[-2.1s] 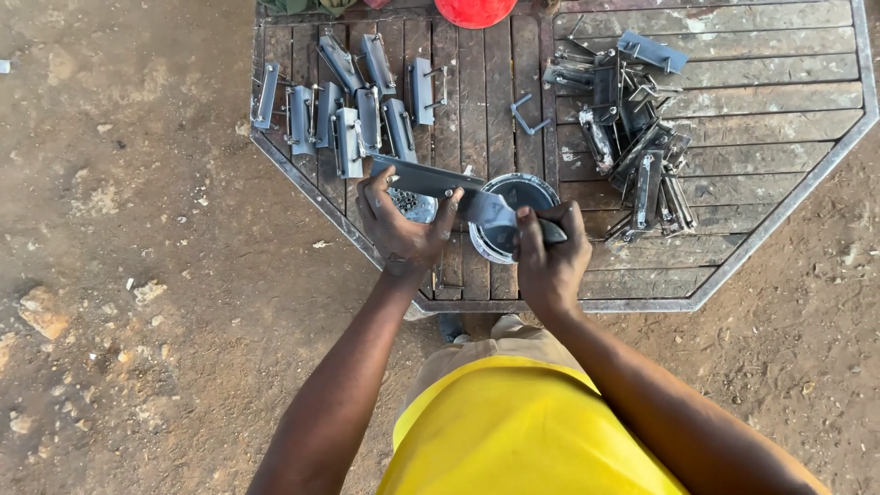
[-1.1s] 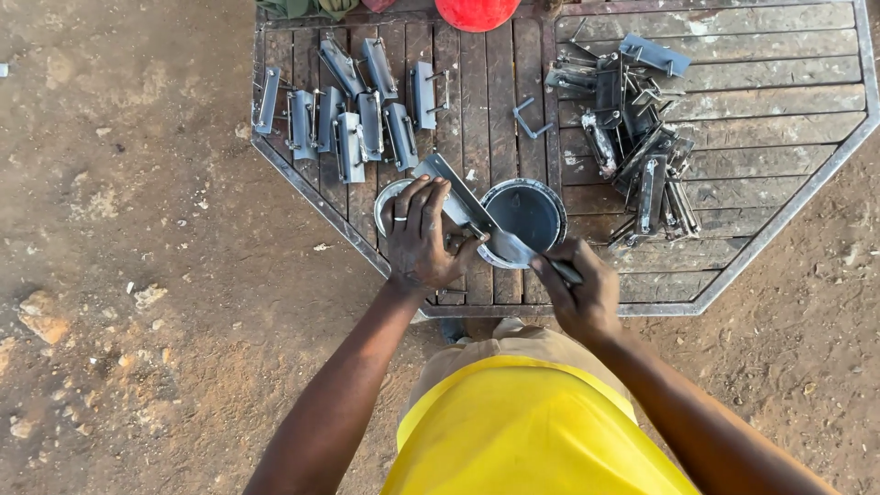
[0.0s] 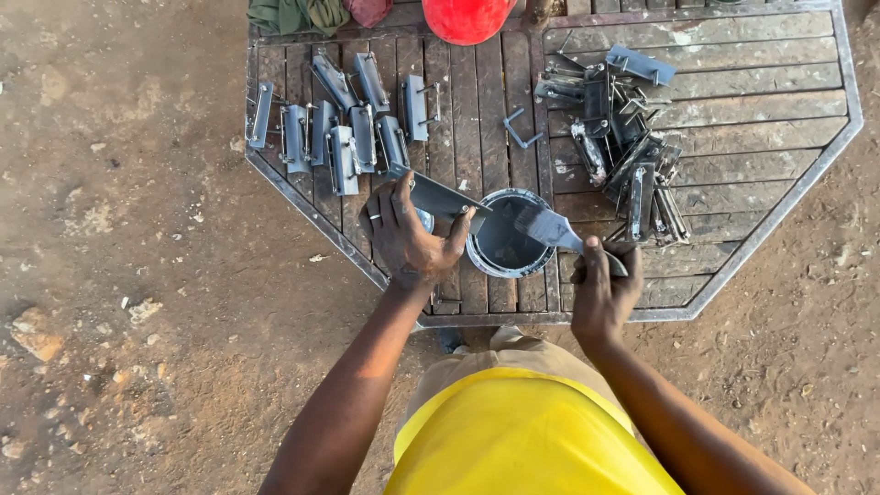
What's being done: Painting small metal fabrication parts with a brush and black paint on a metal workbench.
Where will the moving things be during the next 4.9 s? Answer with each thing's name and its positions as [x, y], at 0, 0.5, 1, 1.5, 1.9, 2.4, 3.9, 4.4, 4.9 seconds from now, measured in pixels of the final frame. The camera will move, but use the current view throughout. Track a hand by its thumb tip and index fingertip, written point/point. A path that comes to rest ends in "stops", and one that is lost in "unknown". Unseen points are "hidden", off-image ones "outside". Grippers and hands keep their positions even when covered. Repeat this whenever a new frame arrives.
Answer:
grey metal angle bracket: [443, 198] [442, 195] [447, 201] [461, 200] [445, 193] [434, 193] [433, 232] [400, 244] [371, 283]
paintbrush: [567, 238] [569, 224] [538, 239] [536, 210] [540, 223] [552, 243] [525, 212] [515, 216] [515, 216]
left hand: [472, 209]/[410, 170] [467, 228]/[426, 176] [472, 234]/[439, 184] [480, 232]/[452, 181] [476, 211]/[423, 168] [461, 192]/[397, 163] [454, 227]/[395, 204] [424, 240]/[359, 220] [402, 306]/[353, 261]
right hand: [590, 239]/[593, 247] [595, 218]/[597, 225] [554, 232]/[562, 237] [556, 205]/[563, 212] [560, 226]/[568, 231] [560, 254]/[567, 251] [541, 223]/[552, 225] [516, 290]/[515, 287] [446, 268]/[449, 272]

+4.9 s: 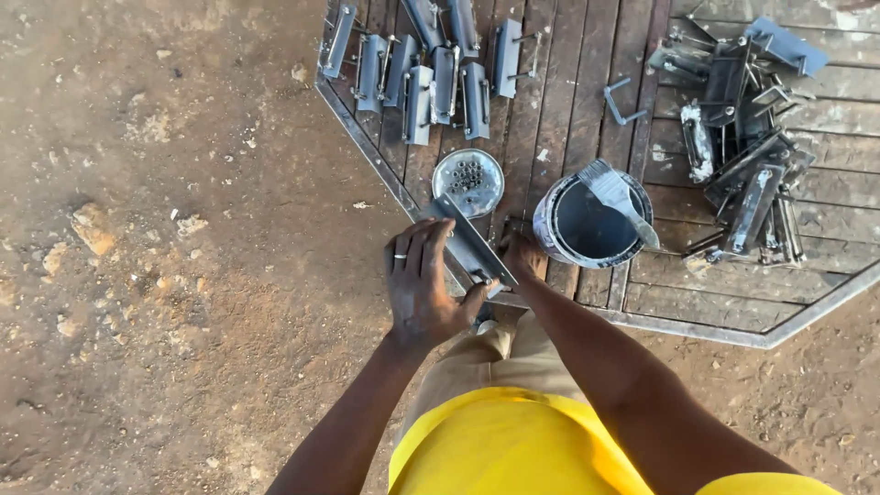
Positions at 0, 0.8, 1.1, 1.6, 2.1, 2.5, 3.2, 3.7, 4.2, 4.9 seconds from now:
grey metal angle bracket: [467, 247] [470, 263] [468, 260] [460, 253] [468, 253] [469, 257] [491, 278] [516, 293] [481, 281] [405, 244]
square metal U-bolt: [529, 263] [538, 241] [537, 245] [532, 245] [530, 247] [511, 254] [509, 278] [495, 291] [466, 281] [394, 240]
left hand: [495, 279]/[453, 219] [449, 311]/[438, 212] [444, 306]/[434, 204] [437, 302]/[430, 197] [445, 302]/[438, 195] [448, 307]/[442, 200] [464, 345]/[472, 204] [456, 266]/[466, 281] [442, 269]/[456, 270] [378, 236]/[395, 231]
right hand: [508, 240]/[510, 246] [548, 253]/[533, 248] [546, 257]/[531, 253] [539, 258]/[525, 251] [539, 257]/[525, 250] [516, 263]/[516, 250] [514, 276]/[497, 270] [524, 297]/[487, 287] [499, 286]/[468, 304] [465, 201]/[471, 185]

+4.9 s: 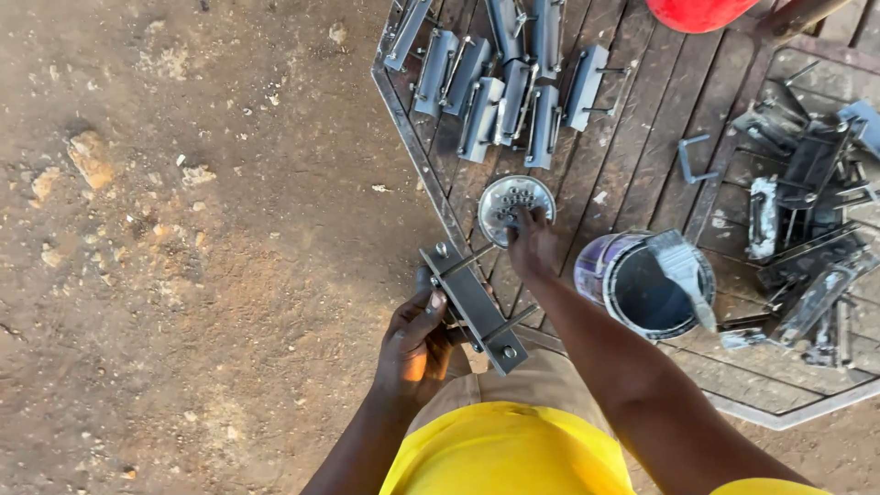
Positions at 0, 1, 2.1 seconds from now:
grey metal angle bracket: [473, 308] [459, 280] [541, 318]
square metal U-bolt: [465, 305] [456, 273] [540, 317]
small metal nut: hidden [514, 235] [616, 292]
left hand: [445, 295]/[462, 289] [440, 250]/[454, 252] [533, 291]/[538, 287]
right hand: [509, 229]/[518, 214] [525, 234]/[532, 235] [647, 269]/[590, 294]

